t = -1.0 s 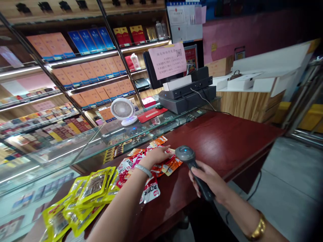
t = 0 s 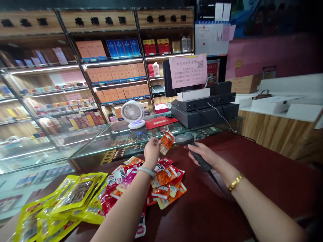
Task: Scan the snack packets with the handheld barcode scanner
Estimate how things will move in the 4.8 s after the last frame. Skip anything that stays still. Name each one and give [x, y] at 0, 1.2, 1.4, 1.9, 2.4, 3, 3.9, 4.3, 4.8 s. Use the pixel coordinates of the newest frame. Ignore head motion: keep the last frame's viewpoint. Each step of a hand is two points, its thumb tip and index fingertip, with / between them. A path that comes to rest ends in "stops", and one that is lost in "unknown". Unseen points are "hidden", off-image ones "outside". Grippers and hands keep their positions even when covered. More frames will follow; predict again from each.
handheld barcode scanner: [195, 152] [206, 157] [205, 157] [201, 160] [203, 156] [203, 156] [197, 165] [200, 161] [200, 160]
orange snack packet: [167, 142] [183, 166] [183, 166] [183, 166] [183, 166] [183, 166] [183, 166] hidden hidden
red and white snack packet: hidden [165, 156] [168, 156] [173, 154] [175, 154] [187, 156] hidden hidden hidden
orange snack packet: hidden hidden hidden hidden hidden [175, 190] [167, 154] [179, 166] [186, 169]
left hand: [160, 141]/[159, 144] [180, 154]/[178, 146] [170, 154]/[168, 148] [170, 157]/[165, 153] [171, 155]/[168, 151] [184, 183]/[179, 172] [169, 151]/[167, 153] [181, 157]/[177, 153] [197, 176]/[198, 166]
right hand: [189, 145]/[187, 149] [202, 153]/[202, 159] [201, 153]/[202, 160] [196, 158]/[199, 163] [198, 152]/[196, 157] [198, 153]/[201, 158] [194, 163]/[194, 168] [196, 159]/[197, 164] [197, 158]/[199, 164]

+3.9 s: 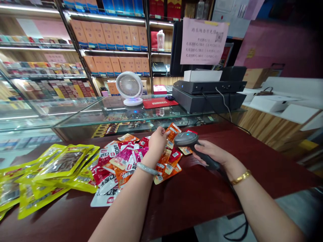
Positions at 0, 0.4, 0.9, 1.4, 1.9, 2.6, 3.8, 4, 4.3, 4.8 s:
handheld barcode scanner: [197, 149] [200, 145] [201, 144] [201, 145] [199, 146] [202, 144] [199, 147] stops
orange snack packet: [173, 132] [184, 146] [192, 150] [192, 150] [192, 150] [192, 150] [192, 150] [192, 150] hidden hidden
red and white snack packet: [174, 157] [174, 157] [175, 155] [175, 153] [170, 143] [167, 134] [180, 132] stops
orange snack packet: hidden hidden hidden [173, 163] [173, 163] [173, 163] [168, 140] [169, 140] [183, 151] [193, 162]
left hand: [167, 133]/[165, 135] [178, 140]/[175, 136] [192, 159]/[194, 150] [176, 158]/[173, 148] [167, 138]/[168, 137] [163, 130]/[163, 128] [163, 130]/[159, 133] [162, 130]/[158, 132] [174, 135]/[172, 133] [168, 156]/[168, 154]
right hand: [194, 146]/[192, 151] [197, 142]/[196, 147] [199, 141]/[198, 148] [199, 142]/[196, 148] [196, 144]/[194, 149] [199, 141]/[199, 146] [196, 144]/[194, 148] [195, 144]/[193, 148] [196, 144]/[196, 148] [196, 145]/[196, 149]

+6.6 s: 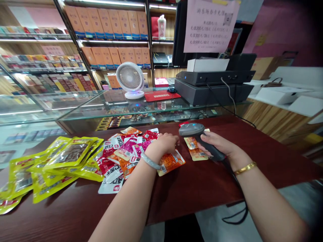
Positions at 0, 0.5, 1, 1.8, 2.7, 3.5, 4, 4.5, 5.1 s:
orange snack packet: [172, 161] [171, 154] [167, 132] [200, 125] stops
red and white snack packet: hidden hidden hidden [161, 139] [164, 128] [175, 131] [178, 142] [178, 142] hidden
magenta snack packet: hidden hidden hidden [167, 145] [167, 145] [164, 144] [162, 143] [169, 137] [182, 140]
left hand: [177, 159]/[179, 146] [173, 138]/[171, 136] [158, 121]/[156, 123] [162, 133]/[163, 132] [158, 120]/[155, 116] [175, 125]/[172, 118] [162, 147]/[158, 139] [170, 139]/[166, 131] [181, 148]/[176, 133]
right hand: [200, 137]/[201, 144] [199, 137]/[198, 142] [195, 140]/[194, 145] [197, 138]/[196, 142] [197, 140]/[196, 143] [199, 139]/[197, 143] [199, 139]/[196, 143] [198, 138]/[196, 142] [202, 135]/[203, 141]

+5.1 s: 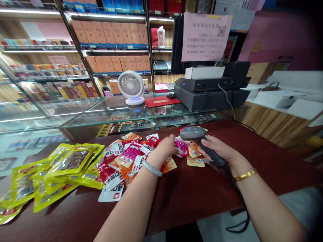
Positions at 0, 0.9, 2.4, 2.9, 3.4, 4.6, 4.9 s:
handheld barcode scanner: [202, 143] [199, 146] [181, 175] [184, 175] [189, 173] [185, 174] [186, 174]
magenta snack packet: [182, 146] hidden [198, 142] stops
magenta snack packet: hidden [169, 148] [165, 138] [166, 142] [178, 140] [185, 139] [185, 139]
orange snack packet: hidden hidden hidden hidden hidden [168, 142] [165, 137]
left hand: [180, 154]/[175, 138] [169, 146]/[167, 141] [171, 145]/[171, 143] [170, 148]/[170, 145] [175, 152]/[179, 141] [166, 147]/[171, 143] [166, 135]/[168, 134]
right hand: [200, 141]/[202, 147] [198, 141]/[196, 147] [183, 171]/[178, 172] [185, 170]/[179, 168] [190, 168]/[183, 166] [187, 169]/[180, 166] [188, 171]/[181, 167]

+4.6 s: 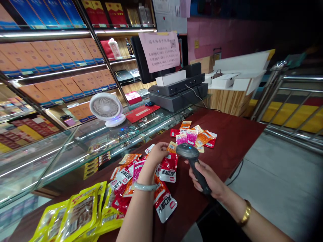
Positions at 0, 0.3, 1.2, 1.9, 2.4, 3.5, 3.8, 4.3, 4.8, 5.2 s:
handheld barcode scanner: [194, 167] [195, 167] [199, 165] [201, 165] [200, 175] [201, 173] [202, 173] [204, 173] [204, 172] [202, 173]
orange snack packet: [171, 149] [167, 146] [177, 145] [198, 142] [198, 142] hidden hidden hidden hidden hidden
red and white snack packet: [168, 168] [168, 168] [168, 168] [182, 171] [175, 160] [193, 136] [193, 136] [193, 136] [193, 136] hidden
red and white snack packet: [151, 149] [151, 149] [151, 149] [151, 149] [151, 149] [166, 154] [171, 158] [179, 147] [193, 141] [193, 141]
left hand: [168, 153]/[171, 147] [165, 143]/[165, 141] [170, 143]/[170, 145] [177, 171]/[168, 167] [174, 166]/[166, 163] [167, 162]/[159, 155] [172, 166]/[164, 160] [177, 152]/[171, 149] [180, 145]/[175, 140] [156, 153]/[147, 149]
right hand: [195, 163]/[188, 163] [196, 164]/[189, 164] [200, 161]/[192, 161] [202, 162]/[194, 162] [200, 171]/[191, 171] [201, 169]/[192, 167] [202, 170]/[193, 168] [204, 168]/[195, 168] [206, 168]/[196, 167] [204, 169]/[195, 169]

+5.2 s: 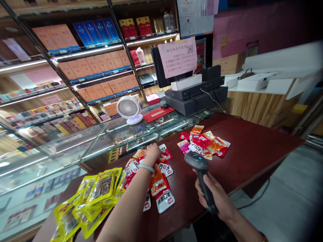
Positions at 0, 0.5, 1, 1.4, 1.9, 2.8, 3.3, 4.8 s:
red and white snack packet: [164, 152] [172, 146] [175, 146] [193, 143] [180, 142] stops
orange snack packet: hidden hidden hidden hidden [163, 157] [175, 149] [192, 147] [192, 147]
magenta snack packet: [149, 166] [149, 166] [149, 166] [149, 166] hidden hidden hidden [165, 159]
left hand: [164, 151]/[157, 147] [171, 143]/[165, 140] [176, 141]/[170, 141] [184, 142]/[184, 140] [166, 158]/[160, 155] [171, 140]/[168, 141] [178, 144]/[177, 139] [156, 151]/[157, 151]
right hand: [204, 174]/[196, 173] [203, 175]/[194, 173] [203, 175]/[195, 175] [204, 175]/[196, 175] [202, 175]/[194, 173] [202, 175]/[194, 173] [202, 175]/[194, 174] [197, 177]/[190, 177]

